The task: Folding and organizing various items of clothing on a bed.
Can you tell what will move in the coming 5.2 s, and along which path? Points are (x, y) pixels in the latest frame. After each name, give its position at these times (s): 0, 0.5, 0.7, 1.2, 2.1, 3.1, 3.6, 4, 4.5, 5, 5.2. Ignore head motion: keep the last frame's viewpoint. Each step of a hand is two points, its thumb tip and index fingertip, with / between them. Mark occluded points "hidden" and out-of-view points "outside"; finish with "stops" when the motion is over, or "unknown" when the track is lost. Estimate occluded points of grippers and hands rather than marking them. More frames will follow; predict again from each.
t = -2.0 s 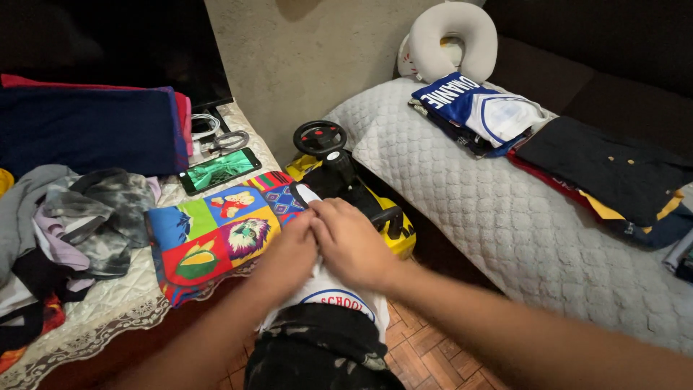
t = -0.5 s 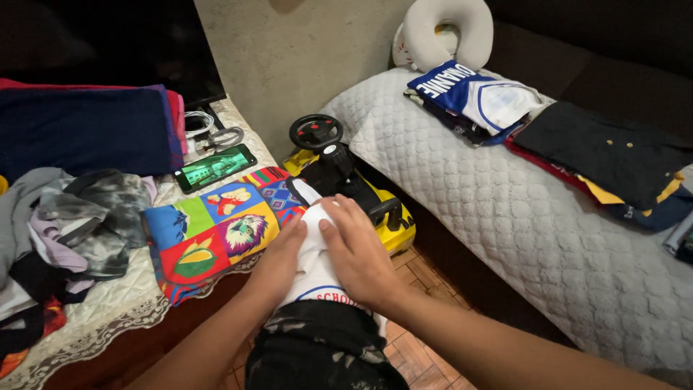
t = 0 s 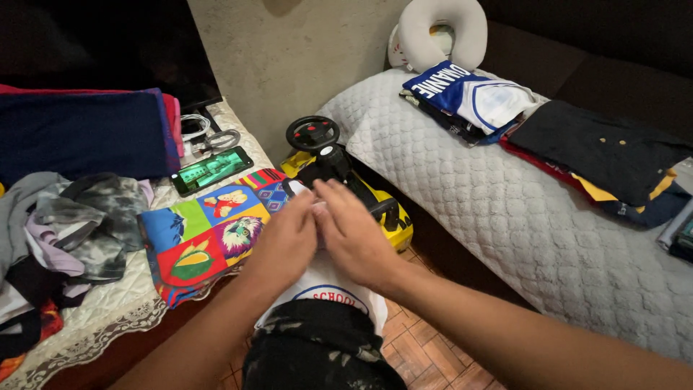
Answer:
white school-logo T-shirt: (322, 276) (327, 266) (328, 265) (317, 257) (346, 262) (350, 257) (384, 263) (360, 222) (284, 226) (281, 230) (286, 239)
left hand: (310, 212)/(312, 196) (321, 217)/(317, 198) (321, 219)/(315, 199) (270, 242)/(280, 246) (345, 218)/(332, 198) (347, 210)/(334, 192) (335, 210)/(322, 194) (323, 209)/(311, 194) (214, 151)/(262, 155) (239, 197)/(259, 200) (252, 201)/(266, 215)
right hand: (322, 212)/(323, 186) (331, 225)/(333, 198) (331, 226)/(336, 199) (357, 245)/(355, 229) (376, 280)/(365, 297) (393, 285)/(375, 293) (444, 224)/(433, 238) (360, 125)/(354, 139) (234, 119)/(240, 139) (299, 233)/(309, 191) (292, 273)/(303, 208)

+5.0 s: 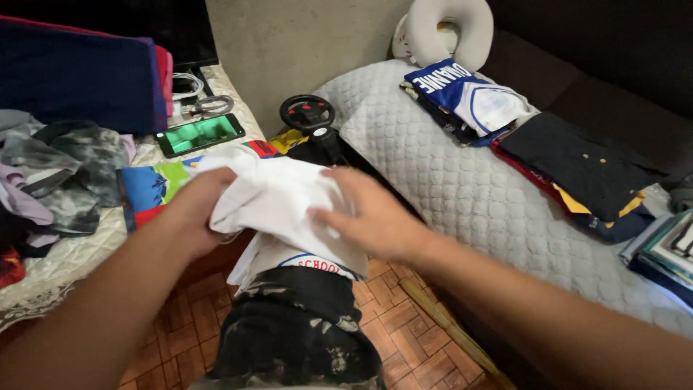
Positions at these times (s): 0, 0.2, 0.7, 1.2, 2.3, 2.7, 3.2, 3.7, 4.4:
white school-logo T-shirt: (290, 211) (294, 220) (278, 215) (281, 210) (284, 214) (275, 226) (292, 225) (303, 240) (303, 245)
left hand: (248, 173)/(268, 179) (262, 179)/(272, 194) (216, 199)/(230, 185) (224, 168)/(232, 170) (197, 197)/(210, 194) (198, 239)/(208, 232) (212, 272)/(215, 262) (275, 217)/(301, 228) (298, 186)/(307, 179)
right hand: (313, 215)/(324, 175) (305, 254)/(318, 192) (302, 259)/(316, 196) (309, 261)/(320, 196) (352, 260)/(324, 208) (362, 257)/(324, 226) (346, 267)/(325, 236) (304, 240)/(304, 202) (309, 194)/(312, 172)

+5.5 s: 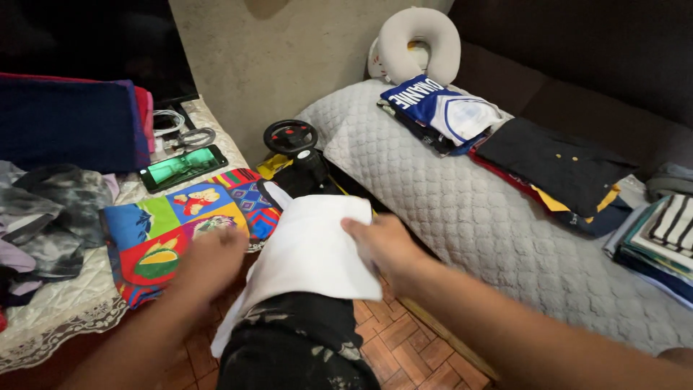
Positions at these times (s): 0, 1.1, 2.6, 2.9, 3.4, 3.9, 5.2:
white school-logo T-shirt: (312, 249) (306, 160) (298, 246) (300, 249) (303, 218) (431, 167) outside
left hand: (247, 236)/(247, 243) (291, 81)/(319, 78) (209, 292)/(210, 274) (212, 256)/(233, 277) (225, 189)/(246, 201) (365, 119)/(377, 134) (653, 144)/(656, 149)
right hand: (344, 221)/(344, 239) (344, 93)/(322, 84) (372, 248)/(365, 254) (361, 227)/(341, 263) (362, 197)/(351, 199) (508, 159)/(490, 164) outside

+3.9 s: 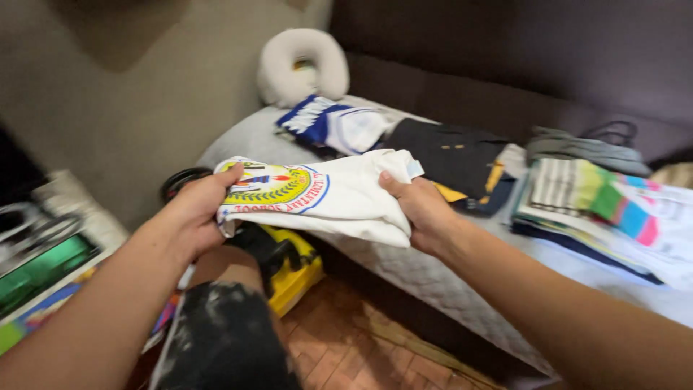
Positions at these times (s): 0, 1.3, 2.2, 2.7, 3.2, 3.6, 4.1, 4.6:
white school-logo T-shirt: (319, 197) (569, 159) (469, 162) (551, 184) outside outside (473, 169) (314, 169)
left hand: (239, 165)/(260, 176) (512, 122)/(516, 125) (423, 127)/(426, 132) (500, 138)/(499, 141) (690, 92)/outside (655, 152)/(663, 147) (424, 152)/(430, 146) (233, 162)/(241, 154)
right hand: (385, 174)/(375, 180) (679, 140)/(674, 140) (555, 136)/(550, 137) (658, 159)/(651, 163) outside outside (563, 132)/(557, 133) (381, 137)/(381, 138)

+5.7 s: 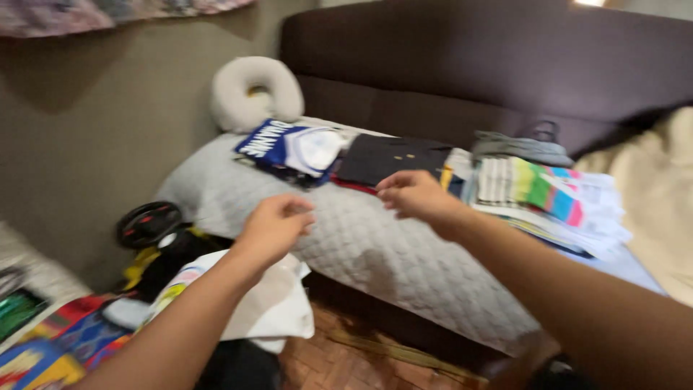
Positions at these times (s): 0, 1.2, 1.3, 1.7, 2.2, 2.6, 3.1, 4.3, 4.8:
white school-logo T-shirt: (254, 298) (254, 298) (254, 298) (254, 298) (254, 298) (254, 298) (254, 298) (254, 298) (177, 343)
multicolored striped polo shirt: (536, 190) (511, 103) (490, 98) (368, 151) (340, 156) (371, 175) (391, 155) (384, 163) (384, 163)
left hand: (309, 219)/(311, 212) (453, 167)/(456, 172) (445, 143)/(454, 157) (356, 122)/(389, 115) (320, 139)/(347, 135) (324, 154)/(340, 160) (357, 145)/(353, 128) (195, 248)/(195, 247) (115, 329)/(122, 325)
right hand: (382, 195)/(377, 195) (525, 101)/(517, 117) (503, 80)/(498, 96) (359, 111)/(357, 121) (391, 143)/(377, 161) (403, 162)/(400, 164) (415, 163)/(432, 145) (223, 251)/(236, 257) (212, 308)/(221, 336)

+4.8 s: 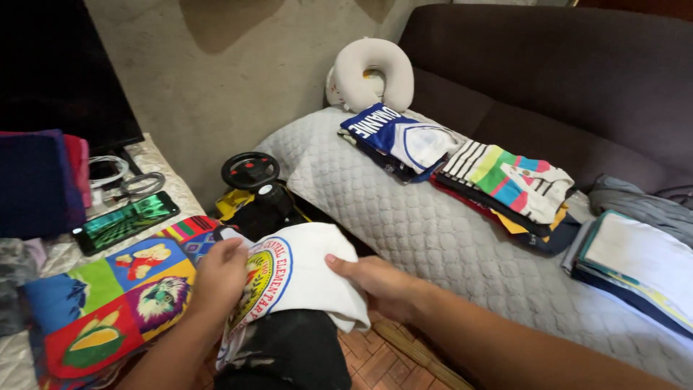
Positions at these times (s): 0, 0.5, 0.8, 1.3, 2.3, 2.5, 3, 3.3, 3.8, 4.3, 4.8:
white school-logo T-shirt: (298, 276) (336, 254) (413, 192) (654, 230) outside outside outside outside hidden hidden hidden
left hand: (243, 245)/(244, 244) (285, 248)/(300, 264) (365, 173)/(374, 174) (586, 192)/(577, 172) (648, 254)/(641, 227) (617, 220)/(605, 194) (473, 119)/(465, 94) (268, 148)/(259, 119) outside outside outside
right hand: (330, 257)/(326, 285) (388, 239)/(377, 249) (486, 189)/(474, 189) outside outside (679, 244)/outside (493, 139)/(504, 109) (323, 154)/(323, 119) (31, 262)/(18, 208) outside outside

